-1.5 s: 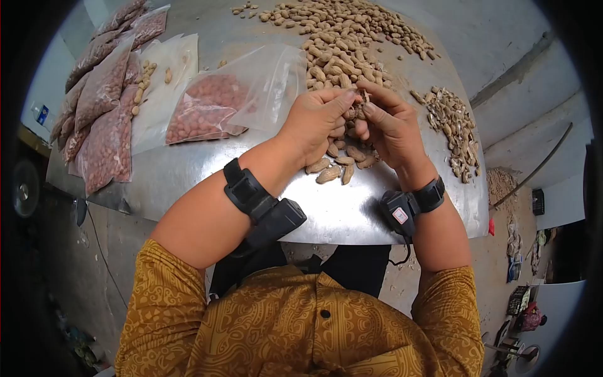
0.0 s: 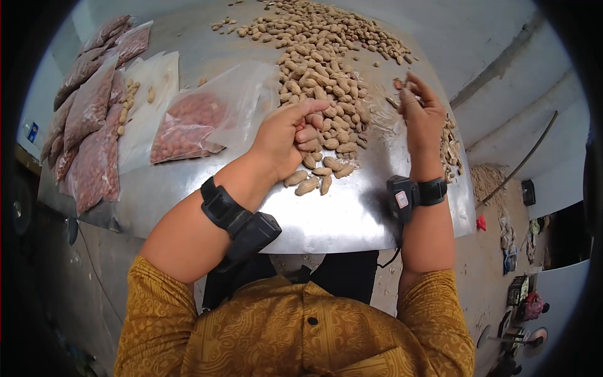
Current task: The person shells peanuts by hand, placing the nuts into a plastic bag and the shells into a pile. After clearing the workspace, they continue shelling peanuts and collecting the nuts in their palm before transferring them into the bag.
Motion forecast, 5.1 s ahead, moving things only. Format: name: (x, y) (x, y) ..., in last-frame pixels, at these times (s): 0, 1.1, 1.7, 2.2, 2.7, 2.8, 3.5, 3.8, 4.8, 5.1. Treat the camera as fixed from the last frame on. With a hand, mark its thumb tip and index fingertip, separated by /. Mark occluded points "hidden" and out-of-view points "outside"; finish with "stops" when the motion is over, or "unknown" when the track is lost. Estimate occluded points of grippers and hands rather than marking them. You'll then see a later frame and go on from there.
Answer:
peanut pod: hidden hidden (340, 116) (335, 112) (331, 112) (332, 115) (343, 105) (345, 102) hidden hidden
left hand: (310, 102)/(328, 105) (286, 86)/(305, 91) (305, 96)/(316, 97) (332, 114)/(337, 103) (332, 122)/(334, 120) (332, 124)/(332, 124) (324, 104)/(336, 98) (327, 104)/(336, 96) (299, 87)/(315, 92) (301, 88)/(315, 93)
right hand: (404, 91)/(406, 76) (313, 186)/(302, 181) (338, 128)/(343, 112) (340, 118)/(340, 105) (336, 130)/(332, 103) (334, 132)/(328, 105) (341, 121)/(348, 83) (341, 121)/(350, 83) (346, 147)/(339, 139) (345, 145)/(338, 137)

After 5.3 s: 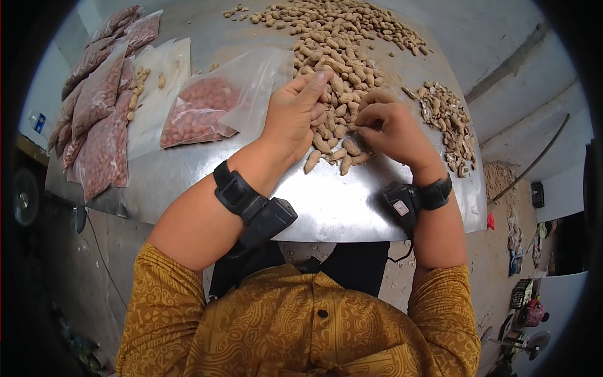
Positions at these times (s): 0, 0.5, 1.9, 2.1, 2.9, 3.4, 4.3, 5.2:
handful of red peanut kernels: hidden hidden (318, 103) (318, 102) (326, 106) (323, 105) (325, 115) (307, 100)
left hand: (323, 75)/(332, 78) (351, 99)/(355, 93) (345, 96)/(347, 96) (345, 95)/(347, 91) (355, 102)/(353, 96) (349, 93)/(347, 93) (330, 85)/(345, 96) (310, 75)/(328, 77)
right hand: (365, 129)/(361, 121) (360, 109)/(365, 101) (356, 100)/(345, 104) (361, 94)/(347, 100) (364, 93)/(354, 95) (367, 92)/(357, 86) (359, 102)/(361, 85) (453, 87)/(460, 75)

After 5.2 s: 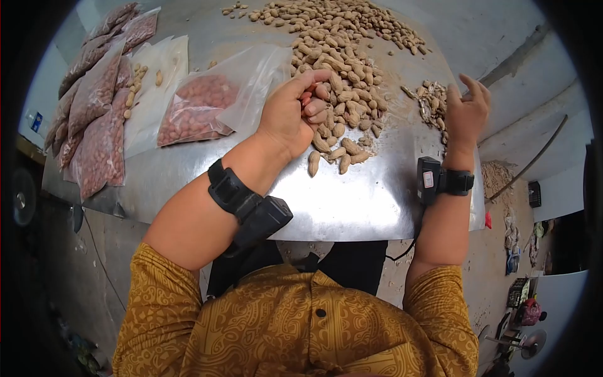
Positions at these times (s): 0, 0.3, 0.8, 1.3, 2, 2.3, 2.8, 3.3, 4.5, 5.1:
peanut pod: hidden (383, 105) (364, 105) (362, 94) (355, 89) (348, 88) (341, 94) (446, 90) hidden hidden
handful of red peanut kernels: (306, 98) (313, 106) (320, 107) (327, 108) (326, 110) (325, 111) (324, 113) (316, 103) (328, 107) (331, 112)
left hand: (310, 73)/(328, 75) (321, 77)/(336, 80) (357, 100)/(359, 96) (355, 110)/(353, 98) (348, 89)/(350, 99) (335, 81)/(344, 95) (331, 89)/(336, 101) (322, 75)/(341, 85) (360, 108)/(359, 99) (355, 111)/(354, 117)
right hand: (452, 87)/(460, 75) (384, 113)/(379, 96) (372, 113)/(367, 93) (370, 95)/(361, 87) (368, 90)/(353, 86) (369, 88)/(354, 80) (349, 109)/(348, 92) (438, 83)/(444, 74) (371, 99)/(370, 88) (357, 98)/(350, 97)

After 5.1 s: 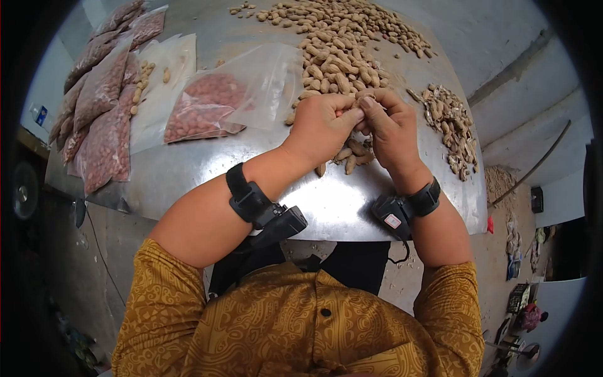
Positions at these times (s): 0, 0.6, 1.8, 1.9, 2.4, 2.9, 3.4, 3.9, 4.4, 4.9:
peanut pod: hidden hidden hidden hidden (375, 74) (361, 94) (362, 110) (363, 99) stops
handful of red peanut kernels: (338, 113) hidden (323, 105) (324, 105) (320, 106) (331, 104) (337, 111) (335, 108) hidden hidden
left hand: (362, 113)/(361, 119) (351, 88)/(360, 100) (330, 80)/(343, 83) (331, 80)/(343, 84) (322, 73)/(345, 79) (362, 100)/(365, 95) (363, 110)/(364, 115) (361, 101)/(360, 112) (358, 98)/(358, 107) (349, 89)/(365, 94)
right hand: (365, 100)/(357, 99) (377, 94)/(363, 86) (435, 86)/(439, 69) (406, 80)/(403, 64) (378, 78)/(377, 65) (372, 96)/(367, 94) (358, 118)/(352, 101) (362, 112)/(359, 93) (368, 104)/(365, 97) (361, 106)/(362, 87)

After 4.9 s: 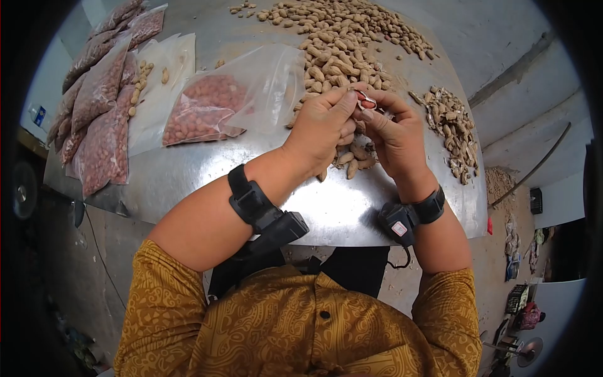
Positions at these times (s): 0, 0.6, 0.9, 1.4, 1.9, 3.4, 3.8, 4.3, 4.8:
handful of red peanut kernels: hidden (339, 123) hidden hidden hidden (253, 104) stops
left hand: (352, 93)/(368, 98) (346, 93)/(356, 109) (355, 97)/(364, 108) (288, 81)/(281, 76) (254, 99)/(261, 91) (339, 107)/(330, 74) (350, 77)/(330, 55) (339, 64)/(322, 45) (333, 59)/(316, 48)
right hand: (364, 111)/(365, 91) (372, 114)/(376, 96) (445, 97)/(451, 82) (435, 96)/(443, 81) (431, 96)/(438, 81) (392, 120)/(391, 101) stops

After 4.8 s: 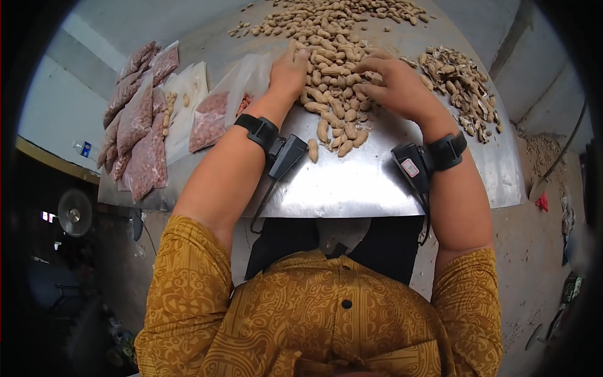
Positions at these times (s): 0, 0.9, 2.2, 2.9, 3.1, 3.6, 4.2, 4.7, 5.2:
peanut pod: hidden hidden (329, 86) (333, 71) (340, 63) (351, 59) (327, 76) (323, 79) (320, 82)
left hand: (304, 51)/(295, 46) (321, 78)/(325, 73) (324, 94)/(327, 82) (322, 94)/(320, 76) (323, 95)/(322, 78) (322, 93)/(321, 76) (320, 85)/(322, 76) (313, 79)/(321, 82) (308, 80)/(324, 84)
right hand: (367, 85)/(361, 70) (359, 93)/(344, 83) (336, 89)/(334, 72) (333, 72)/(329, 67) (341, 66)/(338, 64) (354, 61)/(349, 66) (334, 84)/(327, 62) (322, 90)/(320, 70) (326, 92)/(318, 67)

